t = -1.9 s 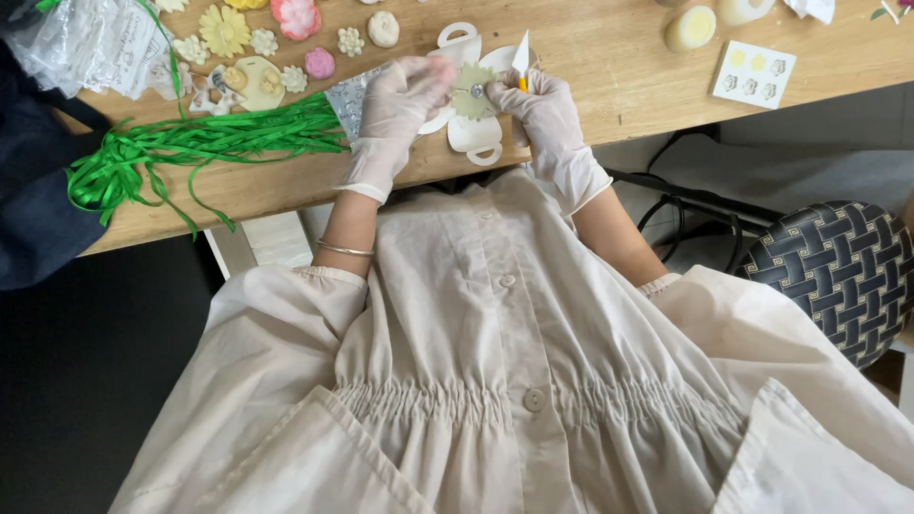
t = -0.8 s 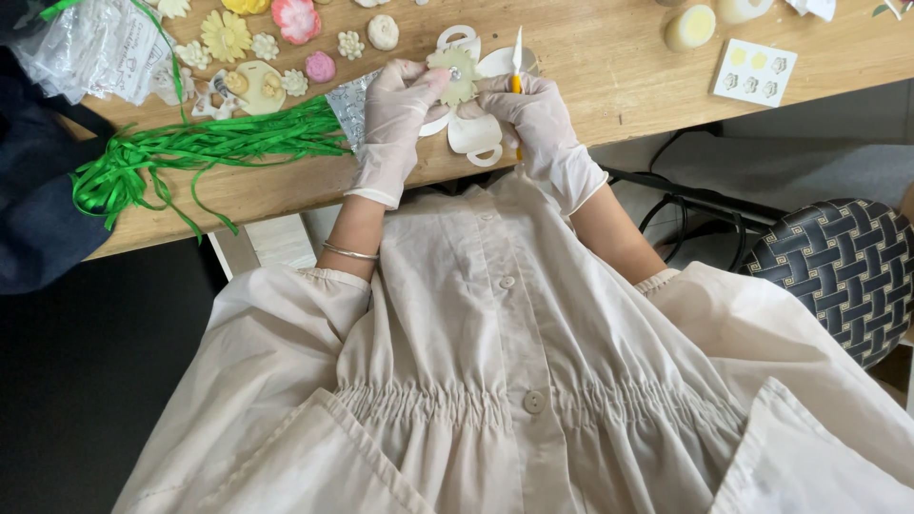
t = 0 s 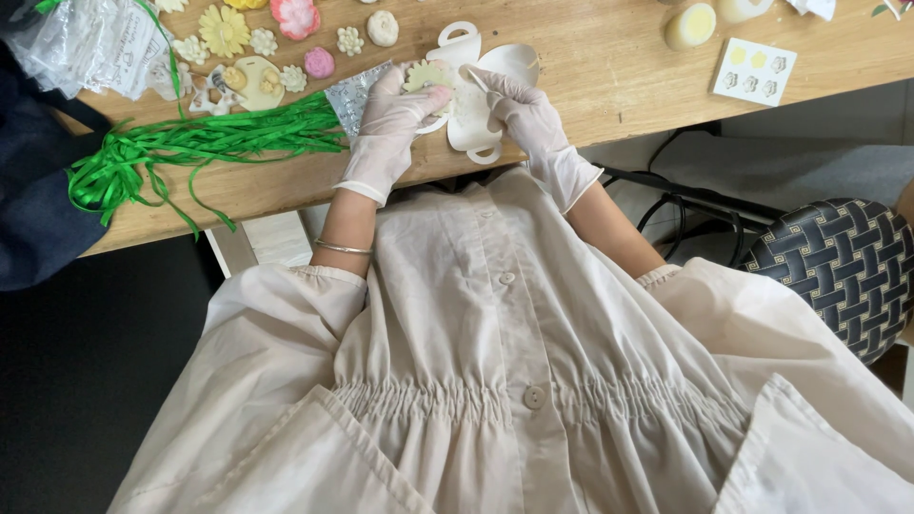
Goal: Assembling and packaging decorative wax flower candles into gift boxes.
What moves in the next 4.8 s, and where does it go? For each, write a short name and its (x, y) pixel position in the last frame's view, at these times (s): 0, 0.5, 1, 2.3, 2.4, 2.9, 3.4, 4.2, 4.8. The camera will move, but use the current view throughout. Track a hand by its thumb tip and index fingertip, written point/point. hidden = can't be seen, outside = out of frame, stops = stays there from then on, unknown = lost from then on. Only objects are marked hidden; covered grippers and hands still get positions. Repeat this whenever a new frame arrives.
left hand: (446, 91)/(439, 72) (451, 90)/(440, 54) (451, 89)/(443, 54) (457, 100)/(452, 67) (459, 102)/(458, 67) (457, 100)/(454, 67) (458, 102)/(457, 69) (458, 96)/(446, 57) (456, 94)/(457, 68)
right hand: (498, 107)/(472, 73) (473, 94)/(462, 66) (478, 96)/(467, 71) (479, 96)/(472, 76) (479, 92)/(472, 74) (481, 99)/(471, 78) (479, 92)/(470, 72) (477, 91)/(476, 92) (477, 82)/(476, 89)

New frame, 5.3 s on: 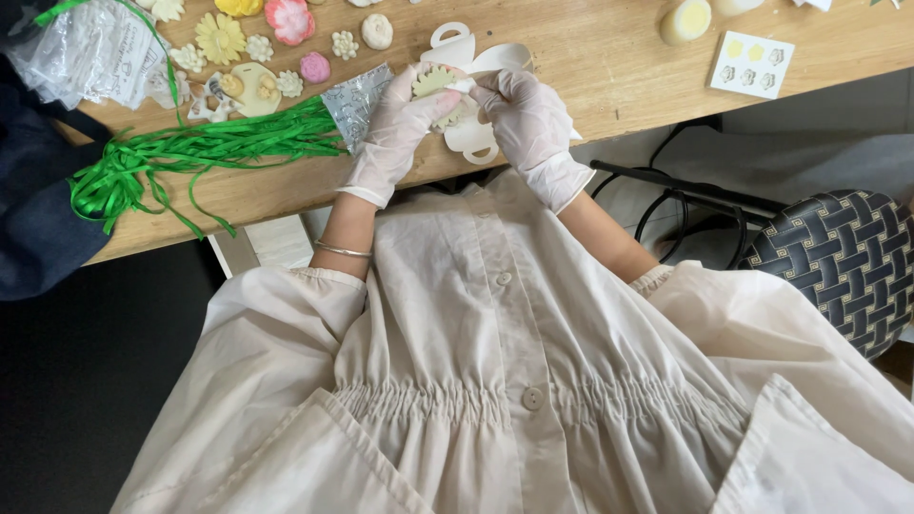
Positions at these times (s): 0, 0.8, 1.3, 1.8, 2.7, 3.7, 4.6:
yellow-handled craft knife: (470, 87) (468, 86) (470, 79) (470, 82) (471, 70) (499, 86) (489, 72)
left hand: (453, 96)/(458, 78) (455, 96)/(457, 78) (464, 101)/(467, 84) (463, 94)/(453, 62) (467, 77)/(451, 51) (409, 59)/(434, 42) (429, 67)/(448, 47)
right hand: (474, 85)/(475, 92) (469, 87)/(472, 90) (474, 81)/(474, 78) (474, 85)/(476, 89) (479, 79)/(477, 78) (500, 89)/(500, 84) (463, 81)/(473, 90)

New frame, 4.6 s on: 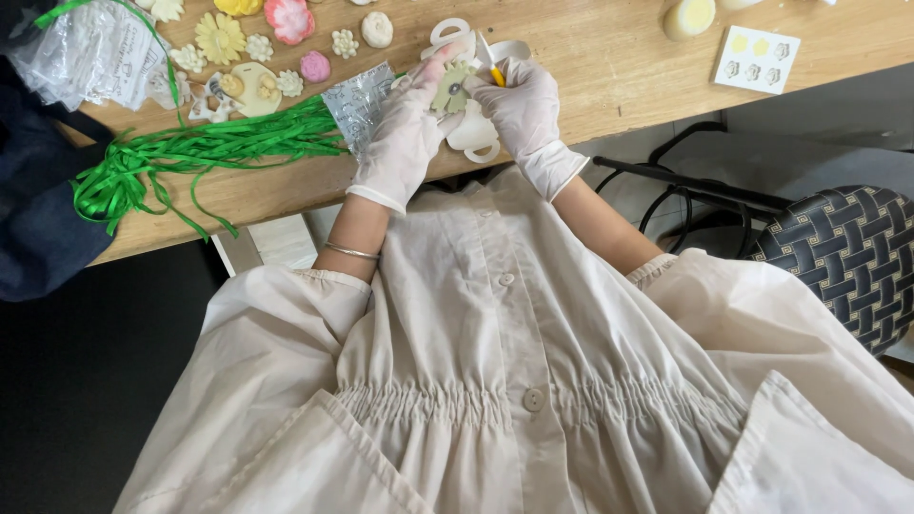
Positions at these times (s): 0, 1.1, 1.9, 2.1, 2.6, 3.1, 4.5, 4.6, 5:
pale green wax daisy candle: (456, 89) (461, 72) (455, 70) (461, 71) (476, 81) (488, 71) (484, 68) (484, 71) (476, 71)
yellow-handled craft knife: (494, 70) (526, 64) (519, 71) (515, 65) (508, 80) (522, 79) (515, 82) (517, 81) (528, 86)
unfolded petal-shaped paper gift box: (473, 111) (473, 111) (481, 86) (479, 106) stops
left hand: (433, 65)/(453, 45) (459, 92)/(443, 47) (437, 86)/(430, 52) (446, 88)/(436, 53) (435, 60)/(459, 42) (435, 59)/(442, 34) (452, 72)/(455, 74) (454, 74)/(455, 78) (455, 78)/(451, 71)
right hand: (467, 79)/(477, 88) (491, 84)/(486, 66) (495, 71)/(493, 75) (493, 67)/(484, 87) (491, 82)/(494, 91) (505, 79)/(494, 81) (487, 87)/(487, 96) (491, 92)/(495, 102) (534, 54)/(503, 51)

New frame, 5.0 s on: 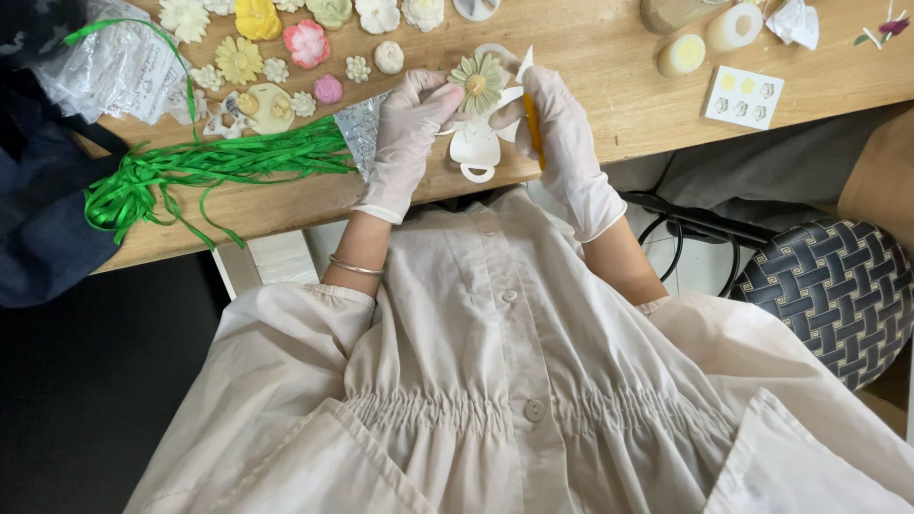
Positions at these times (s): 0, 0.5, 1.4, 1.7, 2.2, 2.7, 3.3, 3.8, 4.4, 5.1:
pale green wax daisy candle: (477, 84) (481, 86) (475, 80) (476, 83) (467, 79) (470, 82) (497, 104) (450, 113) outside outside
yellow-handled craft knife: (528, 100) (508, 95) (503, 93) (510, 93) (513, 122) (524, 105) (548, 97) (528, 102) (509, 106) (504, 85)
unfolded petal-shaped paper gift box: (481, 121) (481, 121) (481, 121) (481, 121) (481, 121) (481, 121) (481, 121) (481, 121) (455, 79) (438, 15)
left hand: (456, 91)/(453, 84) (471, 108)/(468, 84) (465, 89)/(457, 80) (466, 94)/(457, 83) (445, 86)/(441, 77) (445, 98)/(448, 91) (451, 96)/(435, 41) (476, 138)/(443, 78) (357, 2)/outside outside
right hand: (535, 69)/(504, 66) (515, 106)/(510, 83) (509, 105)/(503, 78) (518, 97)/(511, 77) (504, 129)/(520, 126) (502, 109)/(496, 121) (516, 97)/(514, 103) (515, 98)/(512, 80) (496, 113)/(499, 114) (492, 93)/(485, 94)

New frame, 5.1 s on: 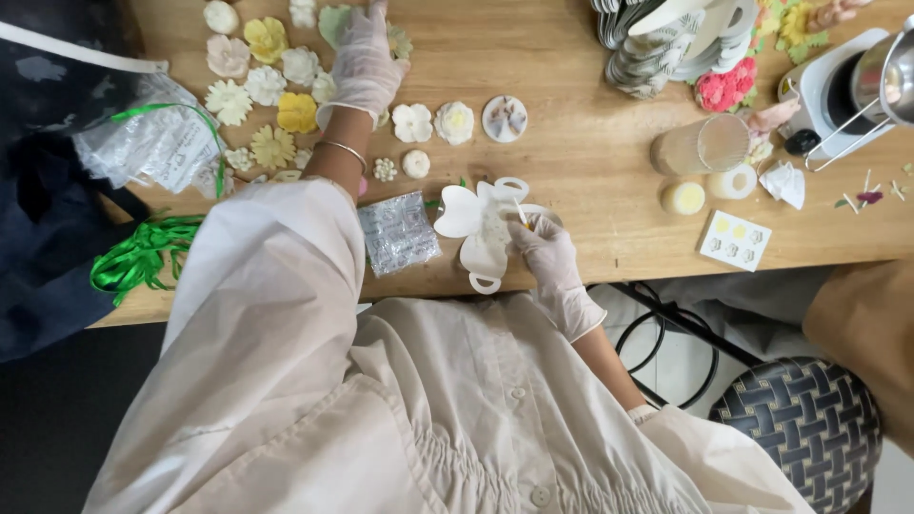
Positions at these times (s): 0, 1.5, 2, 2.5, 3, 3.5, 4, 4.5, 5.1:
yellow-handled craft knife: (524, 220) (563, 224) (763, 174) (801, 134) (789, 150) (770, 160) (778, 163) (780, 171) (779, 175)
unfolded petal-shaped paper gift box: (493, 228) (534, 236) (748, 173) (790, 118) (783, 131) (791, 132) (787, 136) (795, 134) (807, 145)
left hand: (404, 66)/outside (487, 217)/(488, 188) (636, 134)/(636, 92) (685, 130)/(686, 86) (667, 138)/(686, 71) (674, 131)/(712, 75) (676, 142)/(695, 80) (702, 132)/(709, 71) (694, 128)/(733, 101)
right hand: (513, 225)/(506, 224) (553, 225)/(553, 226) (741, 166)/(725, 184) (801, 141)/(794, 138) (788, 154)/(786, 147) (775, 161)/(773, 157) (781, 157)/(776, 156) (780, 168)/(780, 160) (777, 157)/(775, 163)

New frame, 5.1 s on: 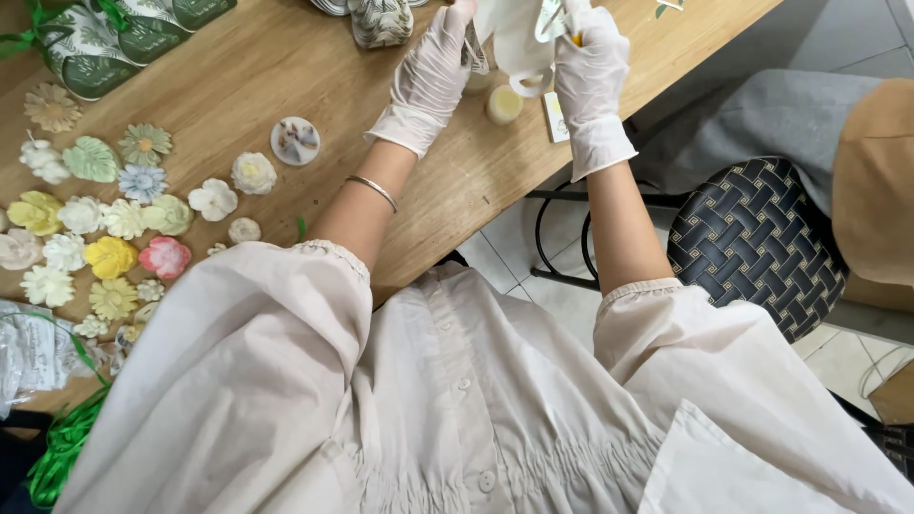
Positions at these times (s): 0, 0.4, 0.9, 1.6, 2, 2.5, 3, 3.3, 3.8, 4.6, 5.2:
yellow-handled craft knife: (576, 37) (577, 44) (611, 26) (581, 15) hidden hidden hidden (548, 91) (371, 254) (380, 262) (387, 268)
unfolded petal-shaped paper gift box: (517, 29) (508, 27) (521, 31) (503, 26) (500, 19) (510, 26) (519, 45) (441, 135) (329, 263) (307, 337) (307, 337)
left hand: (463, 42)/outside (470, 38)/outside (474, 66)/(449, 17) (498, 27)/outside (386, 24)/(381, 6) (360, 115)/(363, 103) (375, 59)/(383, 55) (292, 123)/(308, 119) (290, 279)/(268, 250) (172, 388)/(187, 328) (237, 332)/(189, 312)
right hand: (562, 20)/(564, 28) (562, 26)/(561, 7) (586, 11)/(578, 27) (584, 19)/(582, 10) outside (553, 14)/(552, 15) (549, 43)/(548, 50) (543, 96)/(547, 66) (388, 259)/(389, 241) (329, 297)/(341, 283) (336, 317)/(326, 305)

